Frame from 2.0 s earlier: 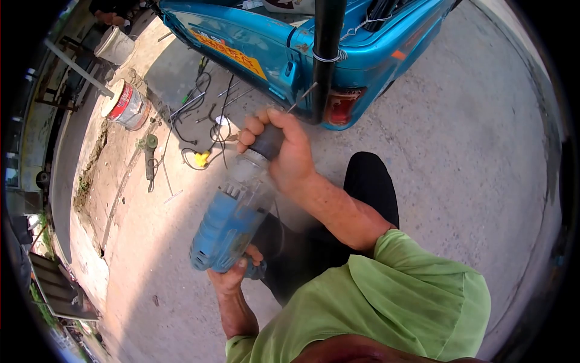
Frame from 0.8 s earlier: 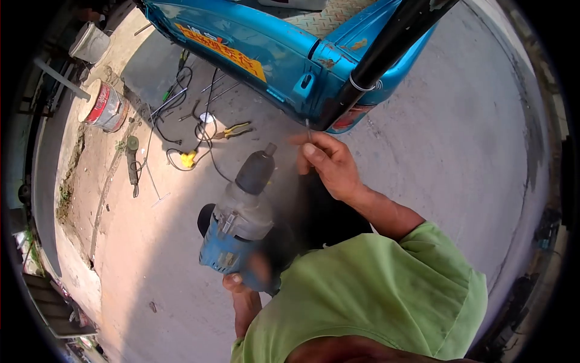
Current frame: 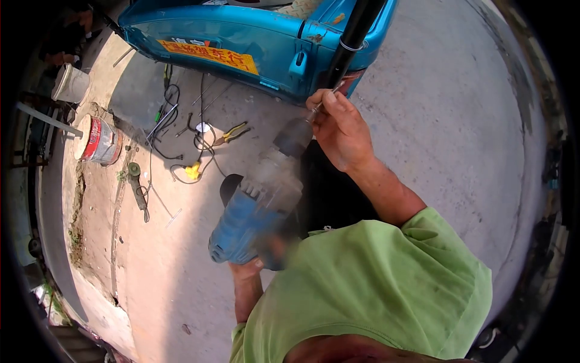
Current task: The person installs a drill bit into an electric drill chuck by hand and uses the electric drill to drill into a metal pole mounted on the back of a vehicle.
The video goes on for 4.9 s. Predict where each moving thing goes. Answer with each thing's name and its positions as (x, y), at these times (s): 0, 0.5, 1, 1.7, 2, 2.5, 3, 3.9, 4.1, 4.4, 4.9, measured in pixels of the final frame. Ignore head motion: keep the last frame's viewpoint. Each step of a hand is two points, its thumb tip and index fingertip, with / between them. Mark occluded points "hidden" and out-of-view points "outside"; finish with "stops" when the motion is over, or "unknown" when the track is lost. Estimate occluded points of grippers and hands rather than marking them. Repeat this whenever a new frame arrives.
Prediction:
blue and grey electric drill: (261, 200) (268, 194) (276, 191) (281, 197) (286, 199) (287, 200) (286, 198) (285, 188) (285, 188) (296, 196) (294, 195)
metal drill bit: (324, 101) (330, 102) (332, 95) (333, 96) (335, 94) (335, 95) (335, 89) (333, 80) stops
left hand: (258, 258)/(260, 229) (266, 258)/(271, 226) (278, 254)/(278, 219) (283, 258)/(281, 224) (289, 259)/(287, 228) (292, 258)/(288, 228) (295, 256)/(285, 225) (295, 247)/(285, 219) (294, 248)/(286, 220) (303, 243)/(294, 229) (296, 242)/(296, 233)
right hand: (331, 94)/(316, 100) (336, 96)/(317, 106) (337, 93)/(316, 102) (331, 101)/(311, 118) (334, 98)/(310, 118) (331, 105)/(308, 118) (322, 100)/(297, 114) (321, 89)/(302, 107) (322, 90)/(303, 107) (330, 80)/(321, 99) (328, 84)/(321, 102)

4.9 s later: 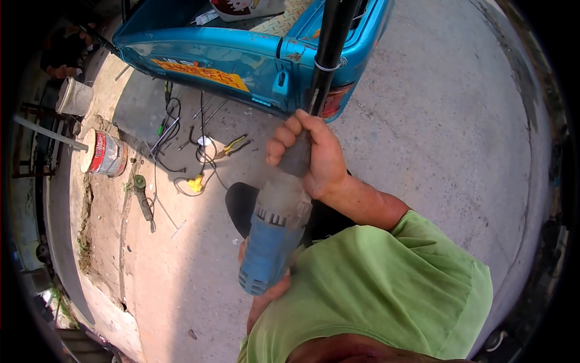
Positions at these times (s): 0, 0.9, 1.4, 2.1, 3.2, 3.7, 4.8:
blue and grey electric drill: (276, 221) (273, 220) (272, 223) (271, 221) (271, 215) (262, 220) (272, 214)
left hand: (284, 262)/(285, 252) (285, 263)/(276, 253) (275, 267)/(277, 257) (283, 266)/(276, 256) (289, 264)/(277, 238) (284, 274)/(268, 237) (292, 270)/(275, 233)
right hand: (304, 110)/(297, 130) (301, 113)/(294, 133) (303, 115)/(294, 135) (304, 115)/(297, 136) (398, 95)/(369, 81) outside outside

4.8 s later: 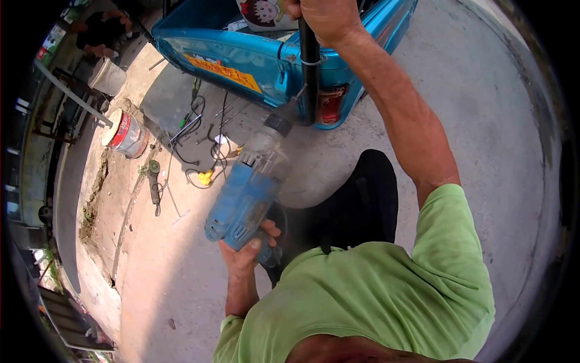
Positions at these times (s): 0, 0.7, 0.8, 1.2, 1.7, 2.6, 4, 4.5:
metal drill bit: (298, 94) (300, 93) (300, 92) (300, 93) (300, 93) (303, 92) (309, 89) (309, 88)
left hand: (257, 241)/(252, 207) (259, 239)/(259, 216) (265, 239)/(263, 216) (262, 241)/(265, 214) (270, 236)/(261, 210) (268, 233)/(259, 211) (274, 239)/(260, 220) (271, 238)/(259, 220)

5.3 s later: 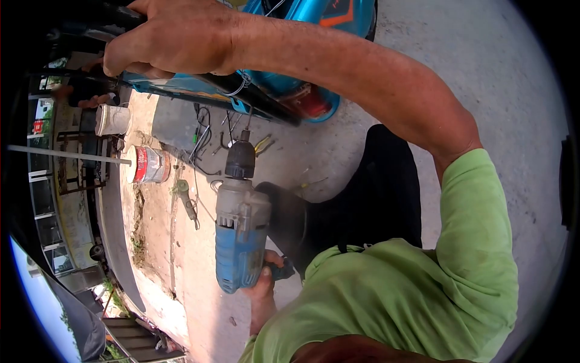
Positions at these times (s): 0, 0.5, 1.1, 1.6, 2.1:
blue and grey electric drill: (241, 222) (240, 215) (240, 206) (243, 204) (261, 225)
metal drill bit: (249, 119) (250, 113) (254, 104) hidden hidden
left hand: (267, 268)/(262, 253) (264, 268)/(263, 246) (260, 260)/(261, 238) (258, 263)/(267, 241) (265, 268)/(273, 245)
right hand: (108, 77)/(96, 49) (109, 73)/(106, 54) (110, 76)/(107, 51) (111, 45)/(125, 47) (112, 50)/(131, 59)

